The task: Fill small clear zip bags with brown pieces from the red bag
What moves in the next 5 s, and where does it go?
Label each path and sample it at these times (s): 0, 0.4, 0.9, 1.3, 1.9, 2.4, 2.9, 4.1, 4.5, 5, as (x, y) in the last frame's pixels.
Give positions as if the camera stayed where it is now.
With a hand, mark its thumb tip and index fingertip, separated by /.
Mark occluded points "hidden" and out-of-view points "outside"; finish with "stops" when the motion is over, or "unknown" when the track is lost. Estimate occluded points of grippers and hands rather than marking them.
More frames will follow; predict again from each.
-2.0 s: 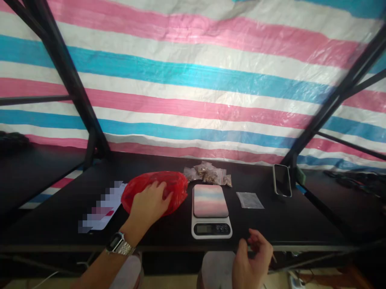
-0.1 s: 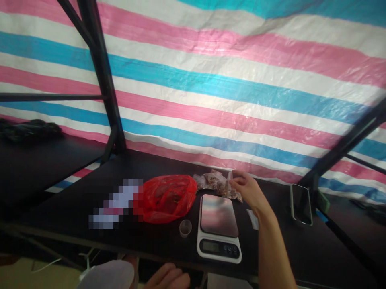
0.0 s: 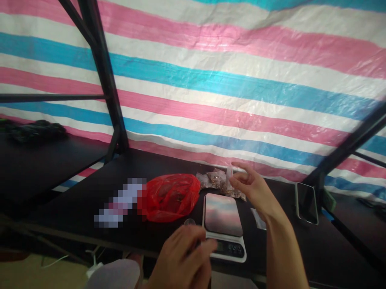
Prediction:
small clear zip bag: (230, 177) (201, 186) (184, 191) (183, 186) (186, 188) (179, 177) (174, 184) (173, 184) (217, 170) (270, 212)
left hand: (203, 232)/(216, 231) (207, 185)/(202, 195) (188, 178)/(181, 193) (186, 181)/(182, 193) (182, 186)/(178, 198) (173, 176)/(170, 185) (164, 180)/(169, 177) (171, 181)/(174, 184) (161, 172)/(160, 171) (157, 172)/(157, 171)
right hand: (227, 178)/(229, 167) (189, 198)/(194, 181) (182, 181)/(186, 171) (183, 183)/(182, 178) (191, 183)/(193, 192) (184, 175)/(189, 172) (179, 189)/(178, 175) (181, 181)/(177, 173) (228, 169)/(233, 166) (271, 212)/(273, 200)

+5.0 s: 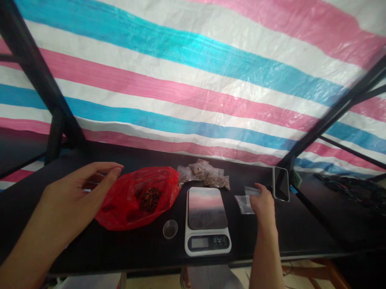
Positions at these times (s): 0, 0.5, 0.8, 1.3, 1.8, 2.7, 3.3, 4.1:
small clear zip bag: hidden (225, 181) (230, 172) (178, 189) (160, 190) (151, 184) (142, 187) (141, 189)
left hand: (119, 173)/(120, 172) (126, 172)/(126, 172) (133, 175)/(135, 174) (173, 179)/(175, 197) (169, 182)/(159, 201) (142, 180)/(144, 188) (107, 191)/(128, 177) (131, 181)/(135, 184)
right hand: (253, 197)/(254, 184) (226, 180)/(228, 176) (235, 171)/(238, 168) (183, 182)/(188, 180) (162, 199)/(159, 200) (160, 173)/(164, 170) (150, 181)/(144, 175) (149, 180)/(145, 172)

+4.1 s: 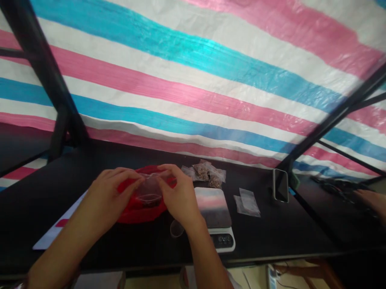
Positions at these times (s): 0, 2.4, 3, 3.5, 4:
small clear zip bag: hidden (219, 176) (193, 198) (181, 186) (174, 186)
left hand: (140, 179)/(143, 182) (140, 171)/(144, 172) (188, 187)/(185, 200) (184, 183)/(177, 195) (170, 184)/(162, 196)
right hand: (158, 179)/(154, 171) (223, 171)/(215, 178) (205, 179)/(189, 190) (176, 189)/(178, 197) (180, 187)/(185, 193)

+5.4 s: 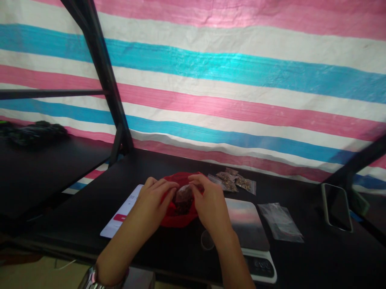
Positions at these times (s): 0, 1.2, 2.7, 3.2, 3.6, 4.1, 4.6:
small clear zip bag: (185, 195) (185, 191) (275, 212) hidden hidden hidden hidden
small clear zip bag: hidden hidden hidden hidden (230, 180) (226, 181) (218, 198)
left hand: (175, 190)/(180, 190) (177, 185)/(179, 185) (181, 182)/(180, 179) unknown
right hand: (192, 185)/(185, 179) (197, 183)/(190, 177) (289, 208)/(282, 197) (270, 199)/(263, 196) (232, 176)/(229, 175) (227, 184)/(227, 165) (213, 213)/(211, 182)

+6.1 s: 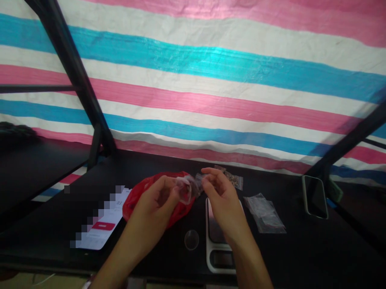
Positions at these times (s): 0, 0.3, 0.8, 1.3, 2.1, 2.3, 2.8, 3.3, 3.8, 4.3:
small clear zip bag: (187, 189) (171, 181) (158, 185) (161, 188) (270, 206) (265, 206) stops
small clear zip bag: hidden hidden hidden hidden (201, 185) (201, 185) (201, 184) (197, 183) (197, 183) (179, 188)
left hand: (185, 186)/(177, 198) (169, 183)/(161, 192) (151, 189)/(156, 180) (157, 189)/(166, 186) (152, 184)/(156, 182) (158, 185)/(161, 183) (159, 184)/(163, 183) (150, 185)/(156, 183) (152, 185)/(157, 183) (168, 179)/(169, 173)
right hand: (199, 181)/(200, 172) (184, 178)/(188, 171) (174, 184)/(170, 177) (178, 182)/(172, 176) (281, 200)/(277, 190) (270, 199)/(265, 191) (207, 186)/(203, 185) (199, 187)/(196, 188) (196, 185)/(191, 192) (199, 191)/(186, 190)

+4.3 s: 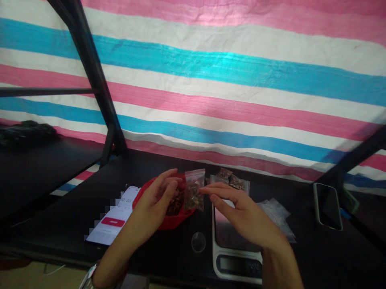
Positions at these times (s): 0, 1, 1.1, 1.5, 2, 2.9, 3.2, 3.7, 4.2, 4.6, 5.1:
small clear zip bag: (194, 189) (197, 193) (196, 193) (195, 195) (185, 196) (180, 182) (182, 178) (169, 187) (168, 191) (168, 188) (172, 190)
left hand: (179, 179)/(179, 174) (200, 190)/(197, 199) (204, 192)/(199, 202) (199, 192)/(197, 201) (192, 194)/(190, 204) (178, 180)/(175, 188) (170, 182)/(173, 182) (163, 185)/(168, 180) (168, 185)/(174, 184) (166, 182)/(170, 181) (169, 182)/(172, 181)
right hand: (209, 193)/(196, 191) (198, 199)/(197, 203) (199, 199)/(197, 204) (193, 204)/(197, 210) (190, 202)/(194, 208) (195, 176)/(195, 173) (193, 176)/(196, 173) (182, 181)/(179, 177) (183, 178)/(182, 171) (182, 181)/(182, 172) (180, 187)/(177, 179)

